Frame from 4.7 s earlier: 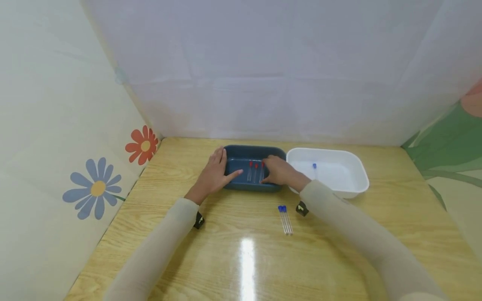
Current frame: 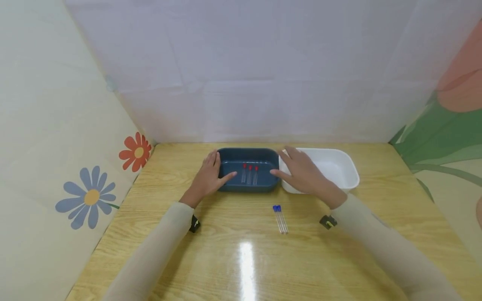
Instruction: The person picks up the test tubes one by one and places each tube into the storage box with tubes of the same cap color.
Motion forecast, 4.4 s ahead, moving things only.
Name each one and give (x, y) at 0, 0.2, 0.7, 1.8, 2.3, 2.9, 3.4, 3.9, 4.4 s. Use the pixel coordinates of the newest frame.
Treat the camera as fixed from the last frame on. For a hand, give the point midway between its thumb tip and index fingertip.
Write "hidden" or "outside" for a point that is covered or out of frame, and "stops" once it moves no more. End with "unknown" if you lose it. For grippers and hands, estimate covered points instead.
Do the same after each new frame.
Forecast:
right hand: (267, 160) (271, 161) (279, 162) (304, 161) (314, 161) (324, 162) stops

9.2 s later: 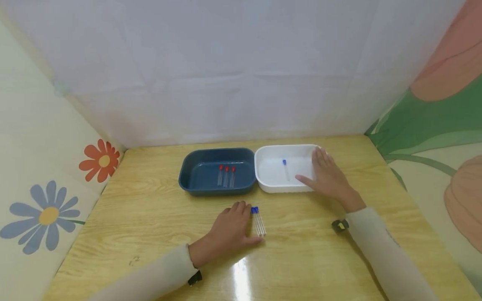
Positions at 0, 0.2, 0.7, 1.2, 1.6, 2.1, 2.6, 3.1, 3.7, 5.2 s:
blue-capped test tube: (256, 222) (256, 222) (256, 222) (257, 221) (257, 221) (256, 221) (258, 219) (260, 215) (266, 206) (272, 181)
left hand: (248, 221) (249, 222) (249, 221) (249, 222) (250, 221) (248, 221) (250, 218) (252, 214) (258, 204) (264, 181)

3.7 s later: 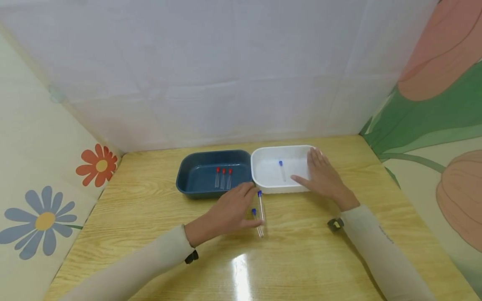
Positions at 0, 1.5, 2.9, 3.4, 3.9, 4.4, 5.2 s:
blue-capped test tube: (262, 207) (268, 182) (274, 170) (276, 171) stops
left hand: (254, 205) (260, 182) (267, 169) (270, 170) stops

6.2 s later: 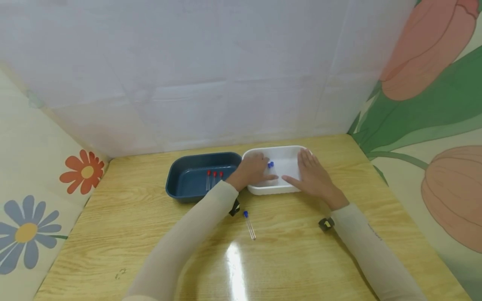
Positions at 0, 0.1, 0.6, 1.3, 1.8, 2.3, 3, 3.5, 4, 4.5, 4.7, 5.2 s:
left hand: (264, 170) (263, 170) (260, 167) (256, 168) (254, 174) (252, 183) (248, 198) (250, 210) (244, 218) (243, 224) stops

